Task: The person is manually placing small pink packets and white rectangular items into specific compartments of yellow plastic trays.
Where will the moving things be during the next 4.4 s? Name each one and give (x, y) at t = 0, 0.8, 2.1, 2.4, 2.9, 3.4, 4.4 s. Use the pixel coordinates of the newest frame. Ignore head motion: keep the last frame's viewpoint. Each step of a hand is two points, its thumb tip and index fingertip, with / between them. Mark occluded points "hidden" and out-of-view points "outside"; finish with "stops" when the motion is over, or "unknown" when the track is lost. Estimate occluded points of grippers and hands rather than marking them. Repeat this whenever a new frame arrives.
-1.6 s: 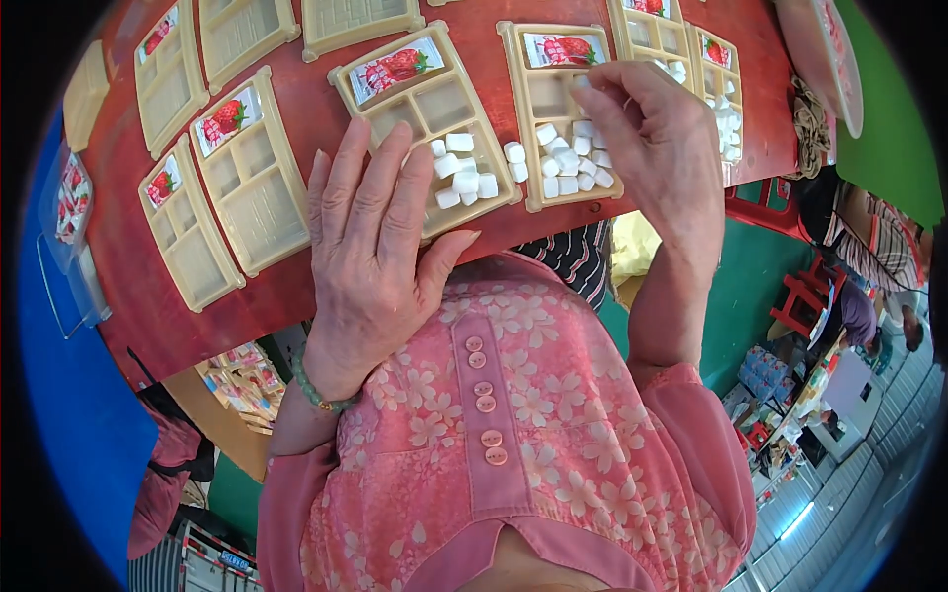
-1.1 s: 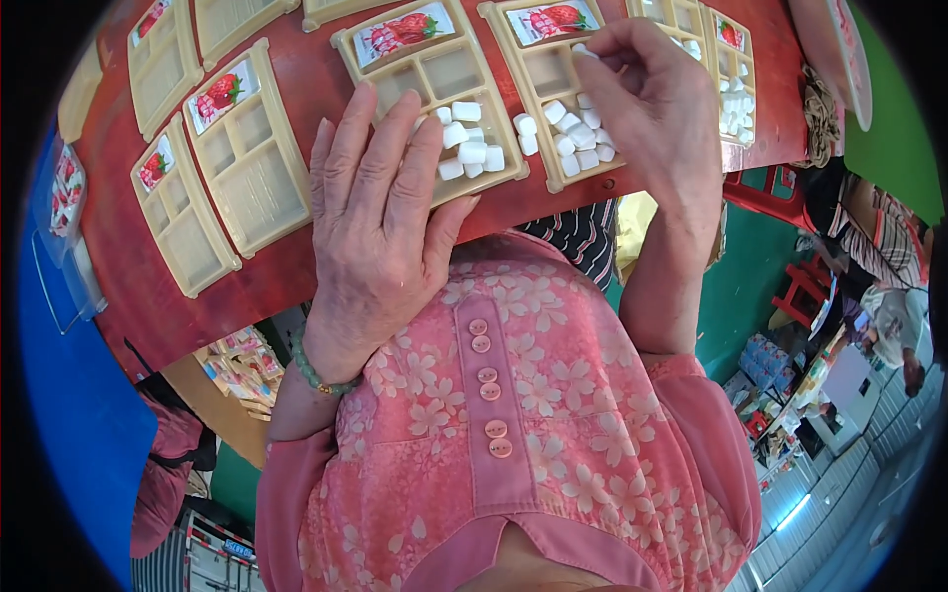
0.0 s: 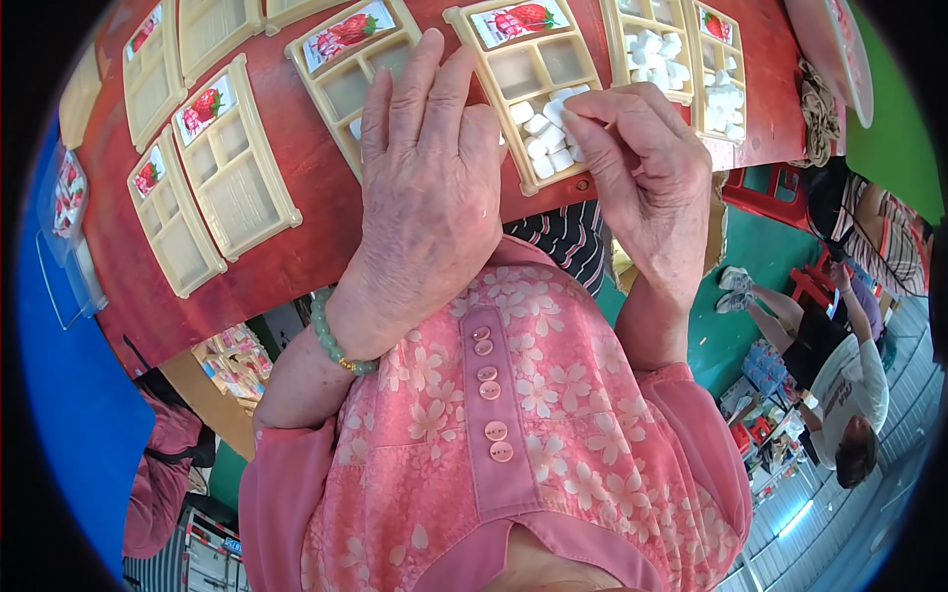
left hand: (491, 141)/(483, 128) (490, 153)/(497, 119) (525, 145)/(547, 79) (526, 167)/(553, 94) (541, 202)/(572, 119) (552, 216)/(589, 110) (616, 142)/(648, 59)
right hand: (577, 122)/(579, 108) (592, 122)/(592, 102) (584, 121)/(586, 104) (593, 132)/(591, 117) (615, 117)/(614, 98) (647, 108)/(637, 88) (665, 98)/(673, 83)

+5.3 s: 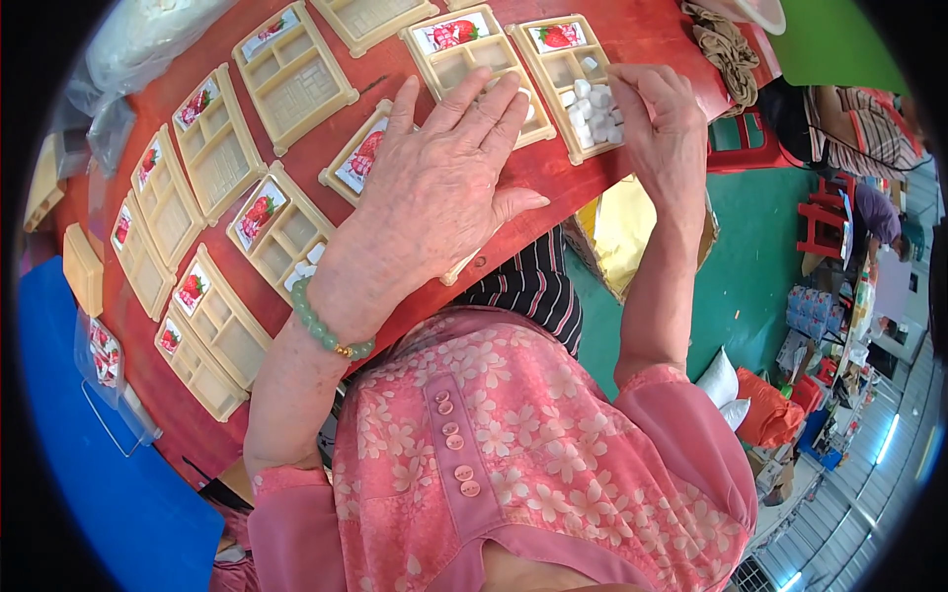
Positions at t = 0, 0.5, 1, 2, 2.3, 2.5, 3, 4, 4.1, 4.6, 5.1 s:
white marshmallow: hidden hidden hidden (546, 63) (582, 116) (558, 128) (459, 178) (349, 266) (354, 275) (348, 327) (322, 287)
white marshmallow: hidden hidden hidden (611, 65) (635, 70) (613, 83) (607, 92) (523, 166) (502, 170) (516, 199) hidden
left hand: (523, 194)/(520, 97) (536, 171)/(543, 85) (565, 106)/(571, 79) (546, 70)/(540, 67) (575, 124)/(568, 111) (547, 133)/(546, 118) (444, 196)/(441, 176) (351, 277)/(335, 268) (355, 285)/(339, 277) (359, 335)/(336, 333) (321, 301)/(305, 292)
right hand: (619, 82)/(620, 68) (615, 86)/(610, 67) (600, 95)/(602, 87) (598, 67)/(606, 64) (620, 71)/(628, 76) (598, 88)/(602, 81) (594, 93)/(592, 86) (517, 184)/(520, 161) (499, 187)/(497, 168) (520, 209)/(515, 195) (353, 297)/(344, 285)

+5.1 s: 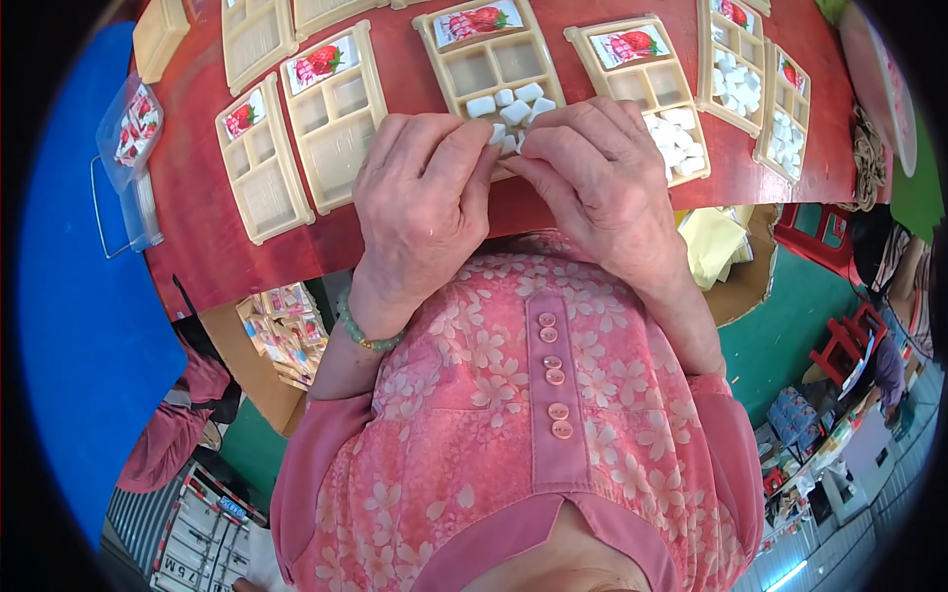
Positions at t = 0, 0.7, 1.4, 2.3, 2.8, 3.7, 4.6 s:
handful of white marshmallows: hidden hidden hidden hidden hidden (597, 105) (553, 64)
left hand: (477, 151)/(480, 127) (485, 163)/(486, 130) (490, 165)/(496, 134) (499, 173)/(484, 130) (513, 159)/(475, 89) (517, 171)/(487, 87) (492, 116)/(499, 92)
right hand: (525, 163)/(534, 144) (552, 140)/(546, 115) (562, 145)/(556, 115) unknown

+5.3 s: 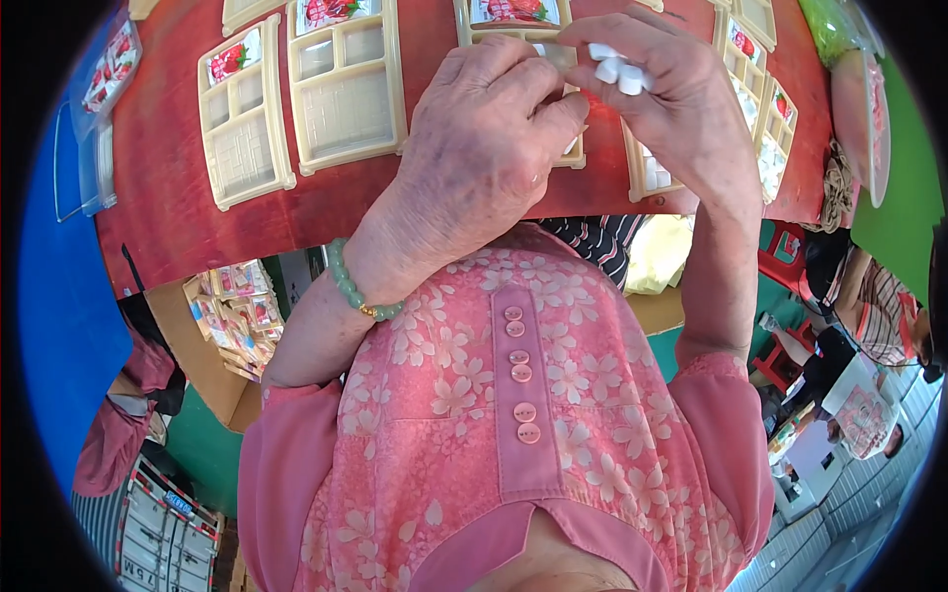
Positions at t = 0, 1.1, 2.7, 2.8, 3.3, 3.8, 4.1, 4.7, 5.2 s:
handful of white marshmallows: (618, 70) (360, 64) (376, 77) stops
white marshmallow: hidden hidden (446, 76) (446, 76) (452, 36) hidden hidden hidden hidden
white marshmallow: hidden hidden (363, 143) (363, 143) (347, 114) hidden hidden hidden hidden
yellow plastic tray with strawberry packet: (347, 71) (343, 55) (365, 33) stops
left hand: (552, 127)/(572, 107) (392, 154)/(279, 87) (378, 157)/(340, 116) (378, 156)/(340, 118) (361, 155)/(340, 126) (355, 128)/(336, 100) (367, 107)/(350, 79) (372, 99)/(369, 51) (376, 95)/(374, 67)
right hand: (587, 75)/(577, 40) (288, 80)/(294, 56) (450, 38)/(450, 35) (457, 57)/(465, 52) (461, 43)/(475, 37) (372, 89)/(372, 61) (409, 44)/(397, 18) (431, 63)/(419, 40) (413, 47)/(424, 24)

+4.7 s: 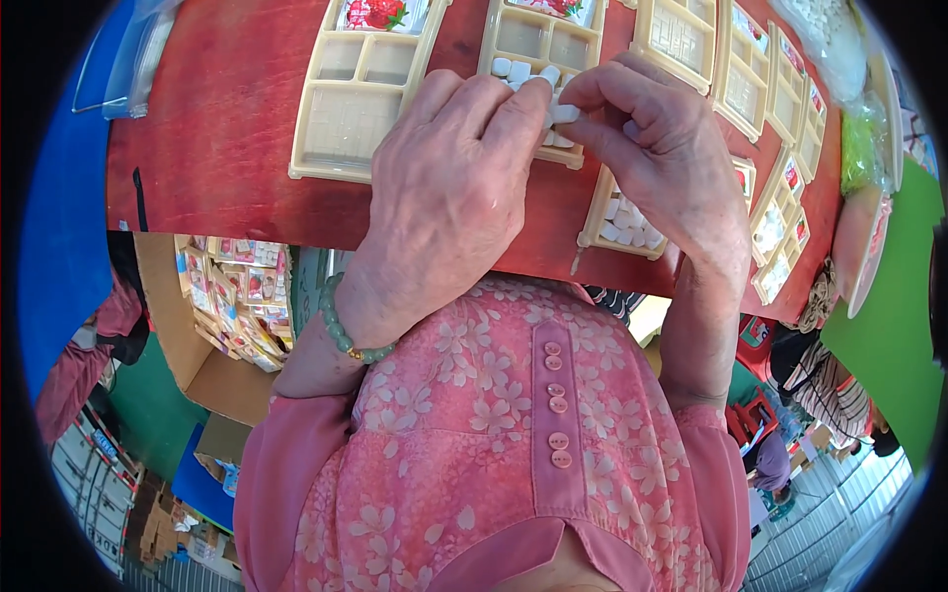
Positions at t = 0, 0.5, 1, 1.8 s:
left hand: (513, 129)/(542, 88) (517, 127)/(535, 104) (331, 144)/(331, 104) (383, 153)/(324, 88)
right hand: (576, 120)/(574, 94) (569, 99)/(580, 79) (337, 157)/(344, 127) outside/(798, 3)

